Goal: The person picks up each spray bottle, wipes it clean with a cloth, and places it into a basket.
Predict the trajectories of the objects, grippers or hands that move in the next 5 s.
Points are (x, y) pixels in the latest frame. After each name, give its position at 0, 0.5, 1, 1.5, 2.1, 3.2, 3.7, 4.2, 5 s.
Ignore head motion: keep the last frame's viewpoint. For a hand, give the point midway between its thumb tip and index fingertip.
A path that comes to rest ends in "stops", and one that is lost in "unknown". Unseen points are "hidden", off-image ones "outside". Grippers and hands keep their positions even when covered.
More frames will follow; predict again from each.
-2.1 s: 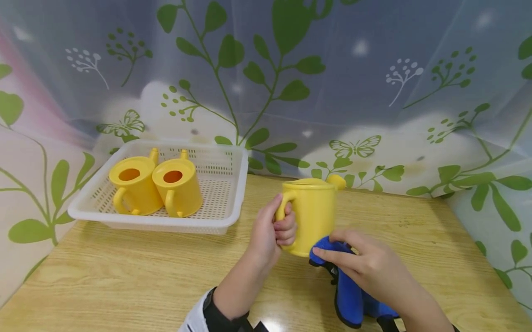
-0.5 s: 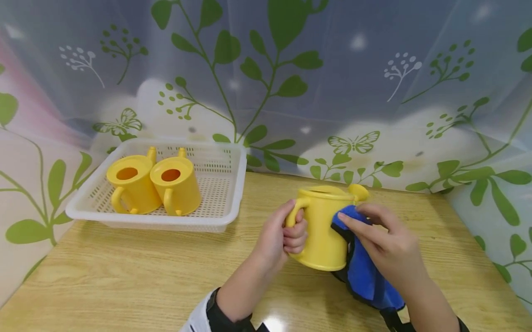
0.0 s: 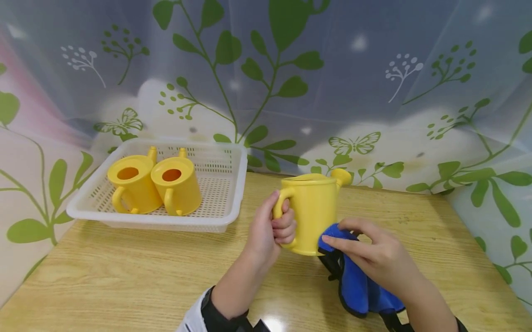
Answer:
yellow plastic watering can: (312, 215) (309, 214) (325, 227) (331, 236) (312, 216) (323, 223) (330, 232) (316, 216) (305, 207)
blue and black cloth: (357, 277) (358, 280) (370, 263) (375, 261) (361, 273) (365, 264) (371, 260) (361, 266) (358, 271)
left hand: (280, 200) (277, 199) (293, 208) (300, 213) (280, 200) (288, 207) (297, 212) (280, 202) (269, 196)
right hand: (330, 240) (330, 244) (346, 220) (360, 209) (335, 232) (348, 214) (361, 204) (343, 222) (337, 235)

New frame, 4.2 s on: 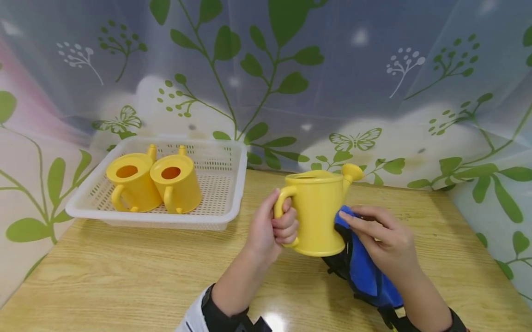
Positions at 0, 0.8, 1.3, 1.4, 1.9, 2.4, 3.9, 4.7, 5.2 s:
yellow plastic watering can: (317, 213) (306, 205) (315, 211) (319, 215) (330, 227) (329, 225) (313, 207) (332, 228) (336, 232)
blue and black cloth: (362, 264) (359, 269) (361, 264) (363, 263) (374, 260) (374, 258) (365, 266) (377, 261) (379, 258)
left hand: (280, 199) (269, 194) (278, 198) (281, 200) (294, 210) (291, 208) (269, 195) (294, 209) (296, 212)
right hand: (344, 219) (338, 233) (344, 216) (347, 212) (364, 204) (361, 206) (346, 219) (366, 206) (371, 204)

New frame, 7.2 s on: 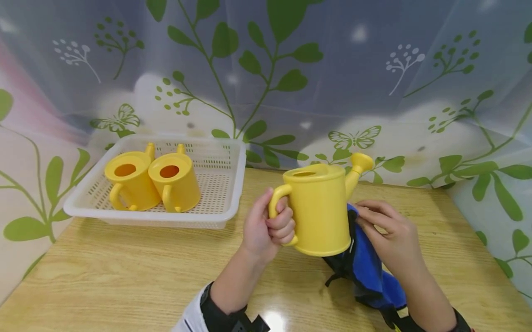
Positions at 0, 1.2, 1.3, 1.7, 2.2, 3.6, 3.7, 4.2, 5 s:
yellow plastic watering can: (318, 210) (334, 227) (334, 226) (326, 218) (318, 208) (321, 212) (321, 210) (303, 197) (300, 197)
blue and black cloth: (366, 264) (376, 257) (374, 257) (366, 261) (362, 263) (363, 264) (363, 264) (360, 259) (371, 250)
left hand: (275, 199) (294, 213) (293, 213) (284, 207) (273, 200) (279, 207) (278, 205) (268, 196) (286, 206)
right hand: (350, 212) (371, 195) (366, 197) (354, 205) (349, 211) (351, 208) (349, 210) (347, 212) (373, 198)

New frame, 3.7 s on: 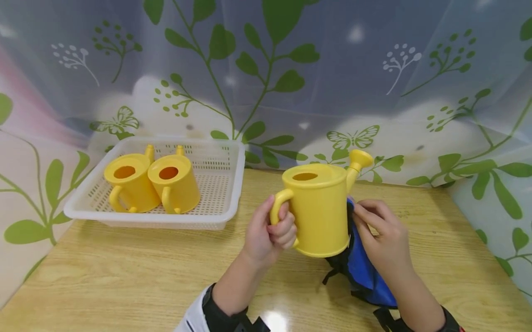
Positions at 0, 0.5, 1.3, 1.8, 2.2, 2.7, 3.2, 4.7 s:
yellow plastic watering can: (318, 210) (301, 197) (298, 197) (293, 198) (294, 204) (295, 210) (303, 220) (299, 228)
blue and black cloth: (362, 264) (359, 259) (370, 250) (370, 251) (371, 249) (372, 249) (368, 254) (351, 265)
left hand: (276, 206) (266, 197) (284, 206) (298, 222) (303, 232) (306, 238) (311, 250) (313, 254)
right hand: (348, 210) (345, 212) (372, 198) (373, 197) (374, 197) (372, 198) (359, 215) (306, 218)

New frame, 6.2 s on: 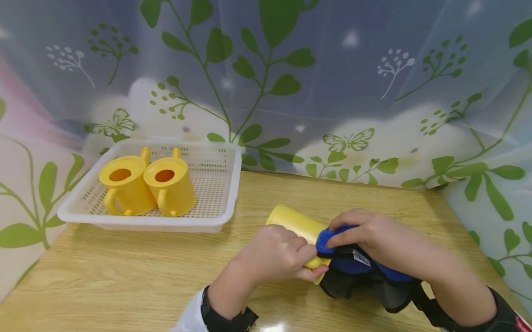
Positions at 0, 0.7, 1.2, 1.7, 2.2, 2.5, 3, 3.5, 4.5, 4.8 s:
yellow plastic watering can: (300, 238) (309, 246) (313, 249) (304, 243) (301, 240) (304, 242) (311, 250) stops
blue and black cloth: (362, 266) (352, 253) (336, 237) (351, 249) (365, 254) (357, 252) (351, 251) (355, 253) (363, 255) (355, 250)
left hand: (309, 259) (314, 267) (317, 268) (310, 260) (309, 258) (311, 261) (317, 269) (312, 264) (310, 269) (312, 271)
right hand: (330, 242) (308, 223) (287, 211) (311, 224) (337, 236) (324, 228) (302, 218) (315, 224) (326, 223) (307, 210)

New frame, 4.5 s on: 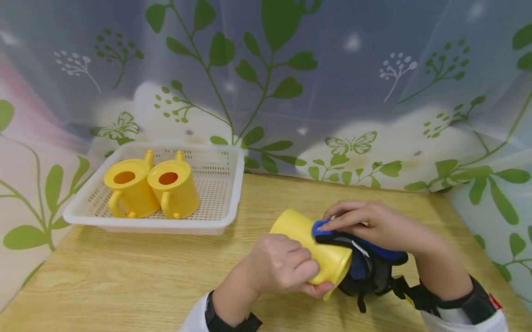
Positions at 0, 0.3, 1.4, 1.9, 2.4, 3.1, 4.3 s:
right hand: (328, 226) (309, 213) (333, 225) unknown

